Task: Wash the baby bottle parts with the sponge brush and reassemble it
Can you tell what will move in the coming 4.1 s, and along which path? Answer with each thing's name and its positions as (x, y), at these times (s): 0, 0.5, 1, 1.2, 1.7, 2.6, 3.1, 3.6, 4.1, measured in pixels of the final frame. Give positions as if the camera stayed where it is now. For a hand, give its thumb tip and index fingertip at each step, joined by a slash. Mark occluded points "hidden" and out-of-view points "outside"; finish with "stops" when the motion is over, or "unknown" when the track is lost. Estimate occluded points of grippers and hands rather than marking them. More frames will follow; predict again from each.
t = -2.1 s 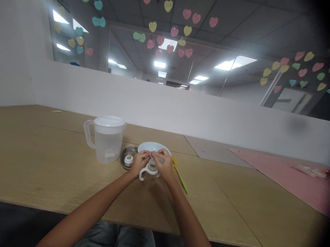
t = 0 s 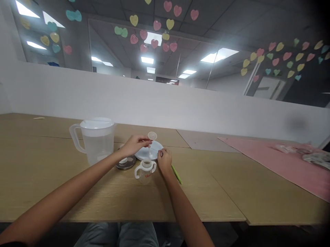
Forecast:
white collar with nipple: (123, 161) (123, 161) (125, 159) (125, 158) (128, 153) (152, 153) (141, 155) stops
clear straw with round disc: (152, 139) (151, 161) (148, 161) (148, 161) (148, 161) hidden hidden hidden hidden
left hand: (152, 142)/(153, 143) (149, 158)/(153, 158) (127, 154)/(128, 153) (125, 156)/(127, 155) (127, 151)/(126, 150) (147, 149)/(151, 146) (150, 169)/(145, 152) (146, 167)/(141, 153) (146, 165)/(144, 152)
right hand: (161, 150)/(159, 151) (161, 150)/(159, 151) (163, 149)/(160, 150) (162, 149)/(160, 149) (162, 152)/(164, 146) (147, 151)/(149, 142) (137, 159)/(139, 151) (145, 159)/(144, 154) (150, 161)/(149, 157)

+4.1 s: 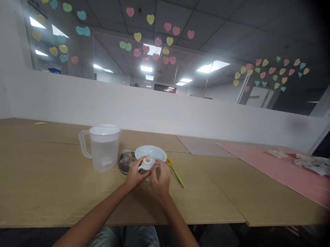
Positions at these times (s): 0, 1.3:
right hand: (154, 165)/(153, 162) (142, 162)/(145, 156)

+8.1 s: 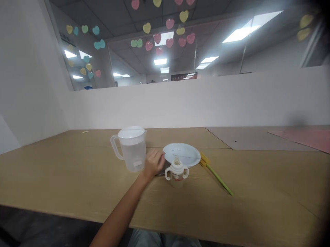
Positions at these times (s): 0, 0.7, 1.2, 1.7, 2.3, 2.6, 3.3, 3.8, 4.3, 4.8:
clear bottle cap: hidden (158, 157) (159, 150) (164, 151) (178, 162) (177, 161) (177, 160) (178, 161) (177, 162) (179, 161)
left hand: (164, 155)/(166, 155) (159, 157)/(159, 152) (161, 152)/(160, 144) (166, 156)/(163, 147) (175, 164)/(174, 153) (173, 165)/(173, 153) (174, 165)/(174, 153) (173, 164)/(174, 154) (172, 164)/(175, 159) (180, 174)/(175, 155)

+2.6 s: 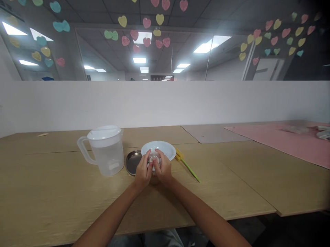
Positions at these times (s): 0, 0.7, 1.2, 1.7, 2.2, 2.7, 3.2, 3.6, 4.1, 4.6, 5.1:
baby bottle with white handles: (154, 175) (153, 174) (154, 173) (153, 172) (153, 169) stops
clear bottle cap: (154, 158) (154, 157) (155, 158) (154, 158) (156, 157) (162, 152) (161, 149) (160, 153) hidden hidden hidden
left hand: (151, 161)/(151, 150) (151, 161)/(151, 150) (150, 161)/(151, 151) (150, 161)/(153, 156) (157, 169)/(153, 152) stops
right hand: (155, 158)/(155, 150) (156, 158)/(156, 150) (155, 157)/(155, 154) (153, 157)/(154, 154) (154, 156)/(155, 154) (161, 154)/(162, 146) (161, 153)/(161, 143) (162, 152)/(157, 150) (157, 153)/(154, 155) (153, 167)/(149, 156) (161, 155)/(157, 149)

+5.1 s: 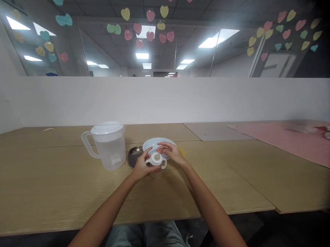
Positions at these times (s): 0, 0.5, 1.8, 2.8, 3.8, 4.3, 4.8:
translucent lidded pitcher: (110, 145) (110, 145) (110, 145) (110, 145) (110, 145) (111, 144) (117, 144)
white collar with nipple: (157, 158) (160, 152) (166, 148) (168, 146) (167, 152) (168, 151) (168, 150)
left hand: (159, 166)/(152, 147) (159, 166)/(154, 149) (160, 166)/(156, 151) (160, 166)/(157, 153) (100, 150)/(88, 148) (99, 150)/(101, 152) unknown
right hand: (162, 151)/(158, 145) (156, 157)/(155, 148) (162, 148)/(165, 145) (168, 147)/(169, 142) (167, 152)/(165, 151) (168, 152)/(167, 148) (169, 151)/(168, 146)

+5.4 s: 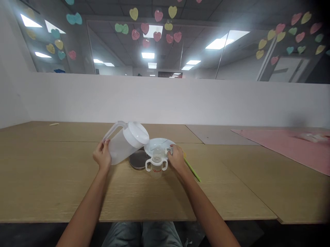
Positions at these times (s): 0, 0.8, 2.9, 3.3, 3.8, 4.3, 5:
translucent lidded pitcher: (127, 143) (125, 141) (113, 144) stops
yellow sponge brush with green handle: (191, 168) (191, 168) (184, 142) (175, 143) (167, 147) stops
clear straw with round disc: (157, 158) (157, 158) hidden (157, 141) (149, 141) (155, 150) (151, 146)
right hand: (170, 151)/(169, 146) (170, 150)/(171, 144) (183, 149)/(184, 143) (175, 148)/(173, 145) (167, 151)/(164, 147) stops

